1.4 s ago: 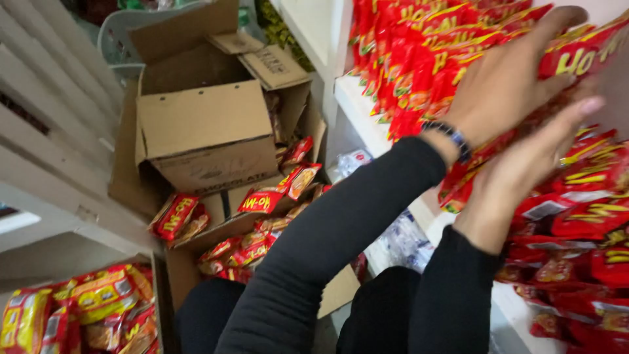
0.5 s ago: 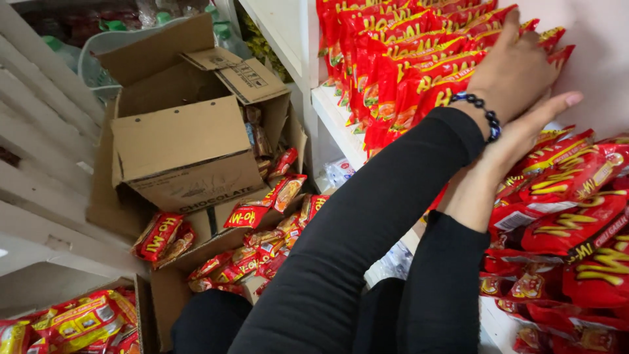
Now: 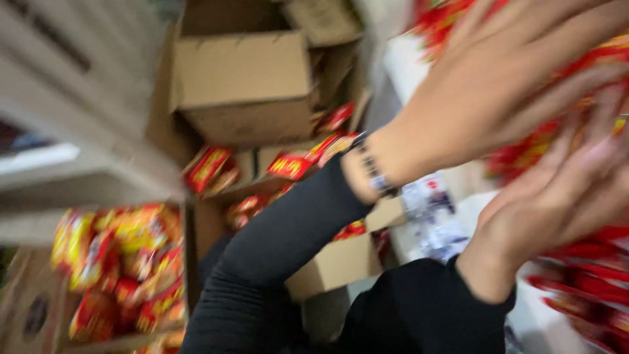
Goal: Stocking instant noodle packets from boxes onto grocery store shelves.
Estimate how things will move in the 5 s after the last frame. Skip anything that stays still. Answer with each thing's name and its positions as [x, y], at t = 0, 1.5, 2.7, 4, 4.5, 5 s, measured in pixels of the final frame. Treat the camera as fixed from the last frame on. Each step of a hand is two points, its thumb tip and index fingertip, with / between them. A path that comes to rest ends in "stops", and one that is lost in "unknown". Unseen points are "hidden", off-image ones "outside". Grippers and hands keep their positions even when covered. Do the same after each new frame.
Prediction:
red Ho-Mi noodle packet: hidden hidden [333, 233] [599, 61] [610, 66] [590, 69]
left hand: [590, 86]/[607, 19] [267, 263]/[272, 262] [305, 208]/[313, 211] [566, 105]/[553, 37] [573, 102]/[602, 45] [567, 99]/[597, 31]
right hand: [599, 150]/[609, 97] [280, 259]/[280, 258] [374, 219]/[362, 209] [565, 124]/[608, 86] [581, 109]/[620, 74] [569, 110]/[622, 66]

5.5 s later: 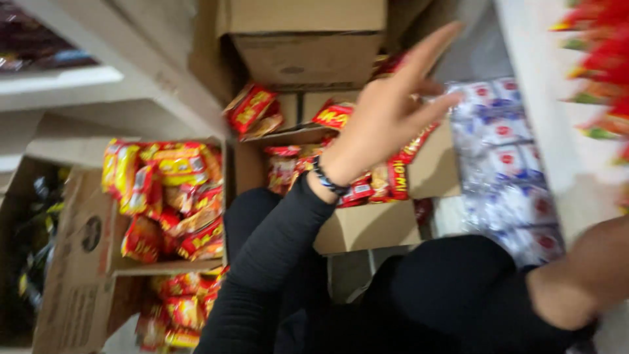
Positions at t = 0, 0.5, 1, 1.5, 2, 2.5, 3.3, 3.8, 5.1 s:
red Ho-Mi noodle packet: hidden hidden [342, 184] [341, 178] [345, 176] [368, 194] outside outside hidden
left hand: [455, 104]/[441, 31] [305, 167]/[306, 165] [334, 186]/[334, 180] [336, 179]/[338, 173] [313, 172]/[332, 169] [336, 174]/[353, 171] [541, 130]/[531, 111] outside unknown

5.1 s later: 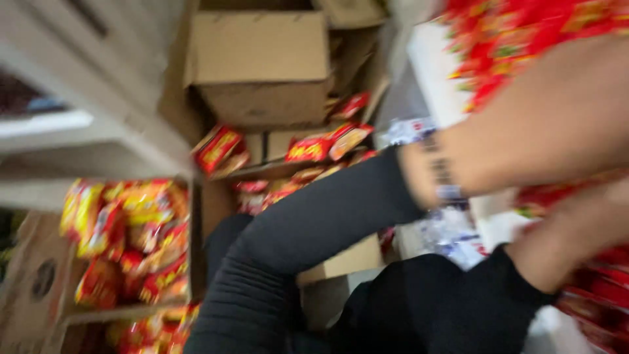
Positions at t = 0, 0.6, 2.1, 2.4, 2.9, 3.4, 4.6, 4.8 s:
red Ho-Mi noodle packet: hidden hidden [320, 202] [316, 226] [320, 217] [315, 219] [315, 228] [315, 229]
right hand: [494, 180]/[498, 166] [333, 196]/[331, 191] [352, 193]/[351, 189] [347, 202]/[343, 199] [346, 214]/[345, 210] [357, 205]/[342, 200] [351, 207]/[347, 205] [351, 207]/[346, 205]

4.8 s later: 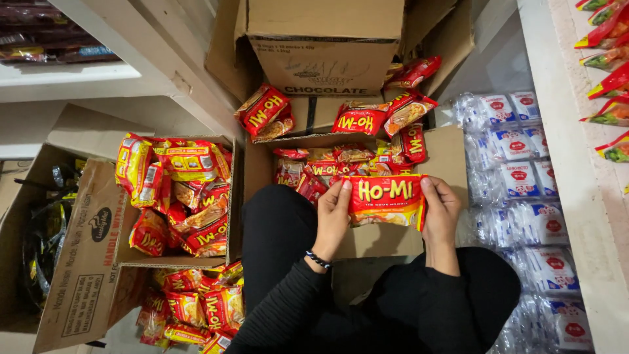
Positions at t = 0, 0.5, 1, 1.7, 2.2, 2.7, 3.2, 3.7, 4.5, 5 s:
red Ho-Mi noodle packet: [384, 201] [381, 202] [383, 203] [397, 194] [397, 196] [385, 206] [392, 203] [559, 151] outside outside
left hand: [348, 185]/[358, 185] [346, 185]/[346, 186] [347, 185]/[351, 200] [361, 200]/[363, 201] [357, 199]/[358, 200] [376, 216]/[374, 201] [356, 186]/[370, 192] [528, 172]/[514, 142] outside outside
right hand: [428, 181]/[422, 179] [424, 182]/[419, 179] [422, 182]/[416, 179] [441, 179]/[434, 177] [440, 178]/[434, 178] [417, 186]/[412, 185] [432, 189]/[430, 183] outside outside outside

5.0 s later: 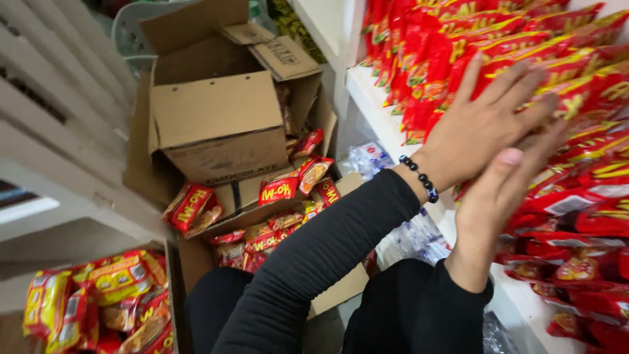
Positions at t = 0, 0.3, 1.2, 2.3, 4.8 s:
red Ho-Mi noodle packet: hidden hidden [299, 257] [301, 257] outside
left hand: [528, 131]/[552, 95] [423, 177]/[420, 134] [280, 251]/[280, 252] [295, 248]/[281, 251] outside
right hand: [513, 153]/[562, 127] [448, 235]/[463, 212] [309, 248]/[306, 239] [306, 256]/[308, 246] unknown

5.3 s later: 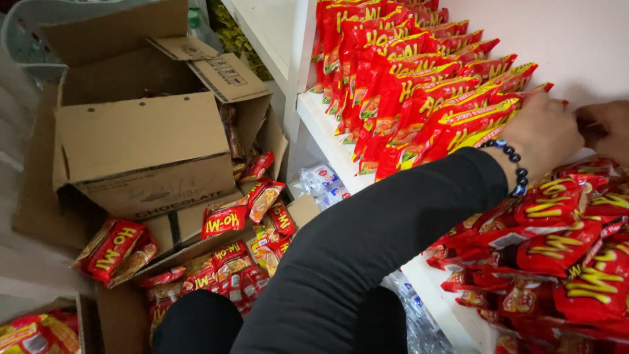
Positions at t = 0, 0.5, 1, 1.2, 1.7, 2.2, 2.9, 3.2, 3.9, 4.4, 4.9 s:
red Ho-Mi noodle packet: [584, 126] [515, 151] hidden hidden hidden hidden hidden hidden hidden hidden hidden
red Ho-Mi noodle packet: hidden hidden hidden [245, 271] [245, 271] [245, 271] [255, 262] [264, 259] [257, 239] [254, 247] [251, 252]
red Ho-Mi noodle packet: [285, 259] [285, 259] [285, 259] [285, 259] [285, 259] [296, 253] [294, 239] [298, 242] hidden hidden hidden
left hand: [580, 148]/[564, 143] [445, 130]/[443, 93] [288, 259]/[284, 255] [283, 284]/[280, 280] [287, 287]/[283, 281] [300, 275]/[284, 266] [263, 271]/[257, 263] [275, 264]/[267, 263] [257, 252]/[262, 244] [238, 252]/[251, 246] [236, 256]/[243, 259]

